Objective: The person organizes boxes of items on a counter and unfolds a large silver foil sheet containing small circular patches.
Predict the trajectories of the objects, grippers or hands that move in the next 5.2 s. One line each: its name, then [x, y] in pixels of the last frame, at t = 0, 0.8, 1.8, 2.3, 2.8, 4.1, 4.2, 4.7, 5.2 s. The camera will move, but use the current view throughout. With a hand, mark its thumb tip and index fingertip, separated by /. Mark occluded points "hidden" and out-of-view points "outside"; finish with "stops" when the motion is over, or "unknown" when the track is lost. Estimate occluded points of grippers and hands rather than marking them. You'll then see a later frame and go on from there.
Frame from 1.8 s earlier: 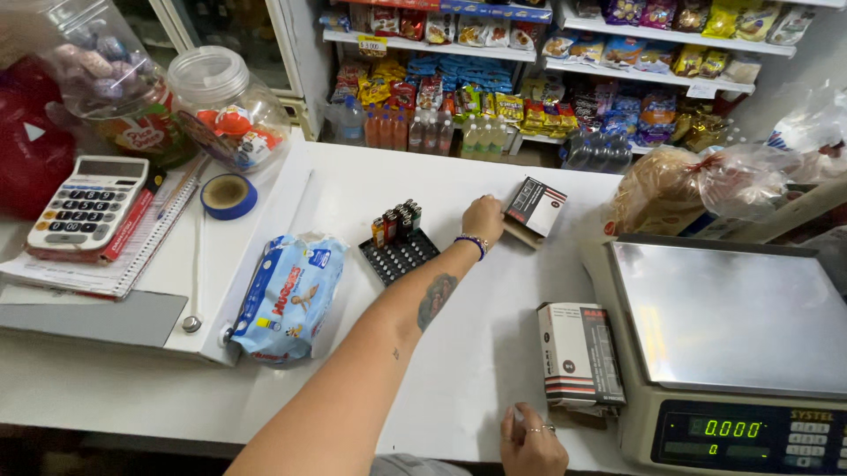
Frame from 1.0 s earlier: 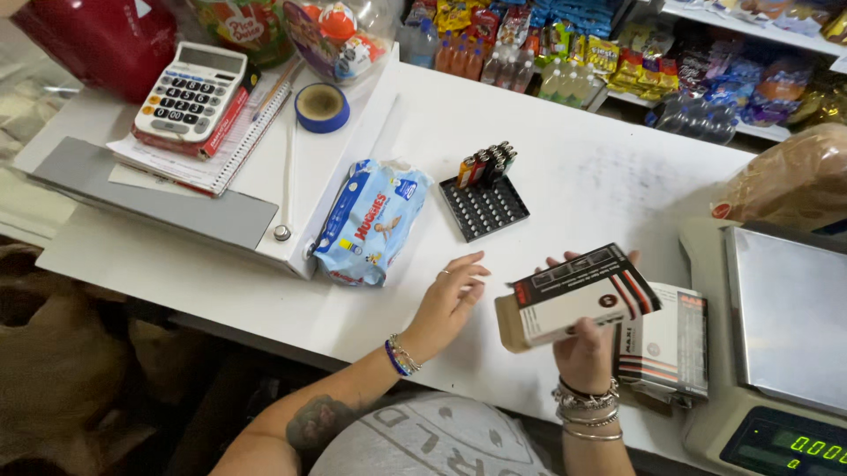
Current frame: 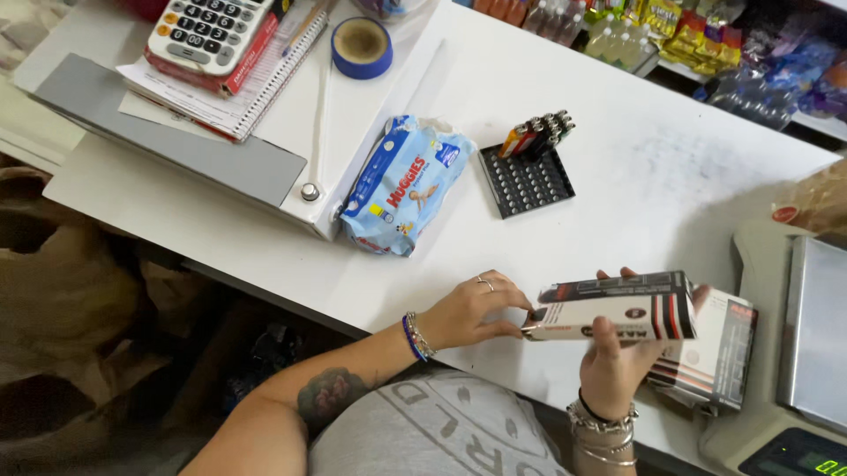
white and black Maxi patch box with tire picture: [611, 308] [590, 312] [639, 219] [654, 232] stops
silver foil sheet of round patches: hidden hidden [530, 301] [515, 299] [494, 312] [580, 213] [587, 201] [618, 176] [534, 278]
left hand: [520, 334]/[530, 308] [515, 329]/[530, 310] [489, 269]/[492, 243] [530, 311]/[526, 307] [402, 277]/[385, 261] [521, 94]/[511, 116] [540, 71]/[529, 96] outside/[563, 36] [410, 281]/[390, 298]
right hand: [602, 315]/[704, 290] [593, 313]/[648, 306] [626, 227]/[662, 217] [528, 347]/[550, 313] [562, 380]/[565, 350] [702, 243]/[703, 253] [727, 229]/[730, 233] [815, 157]/[800, 163] [567, 379]/[566, 372]

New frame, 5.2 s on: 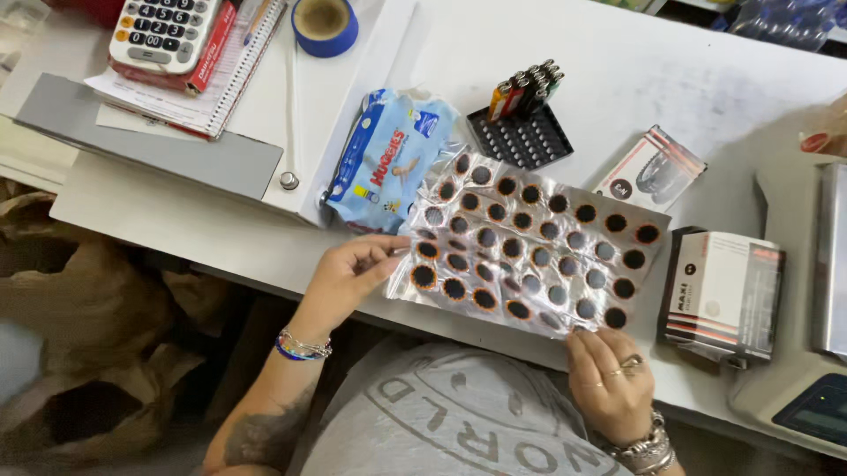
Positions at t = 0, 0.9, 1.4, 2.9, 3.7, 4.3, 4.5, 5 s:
silver foil sheet of round patches: [529, 245] [535, 264] stops
left hand: [398, 262]/[380, 282] [419, 267]/[415, 240] [413, 307]/[396, 255] [357, 265]/[359, 252] [369, 258]/[369, 249] [391, 283]/[391, 281] [414, 328]/[414, 318] [423, 304]/[426, 279]
right hand: [571, 343]/[569, 337] [539, 366]/[543, 360] [527, 374]/[532, 364] [523, 386]/[539, 350] [581, 394]/[615, 371] [606, 378]/[625, 386] [609, 376]/[626, 383] [646, 396]/[647, 388]

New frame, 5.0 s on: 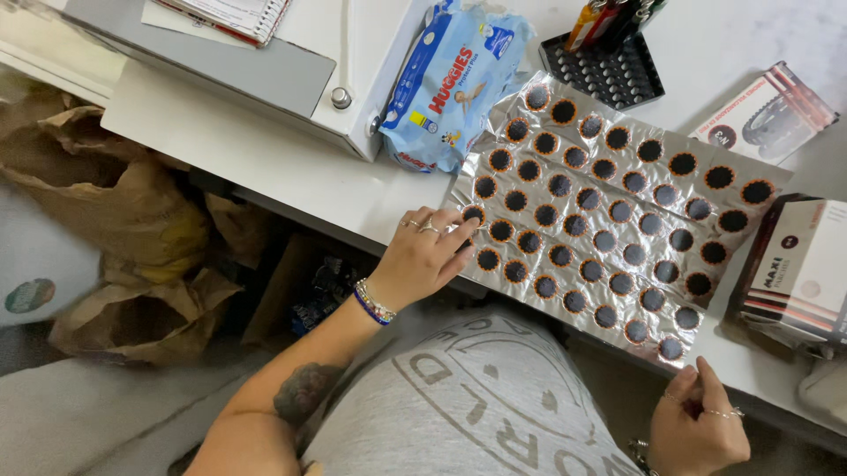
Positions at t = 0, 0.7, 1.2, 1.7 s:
left hand: [471, 247]/[476, 221] [504, 196]/[499, 163] [505, 170]/[513, 152] [530, 139]/[527, 126]
right hand: [701, 369]/[703, 362] [697, 340]/[693, 332] [690, 336]/[686, 329] [680, 339]/[676, 334]

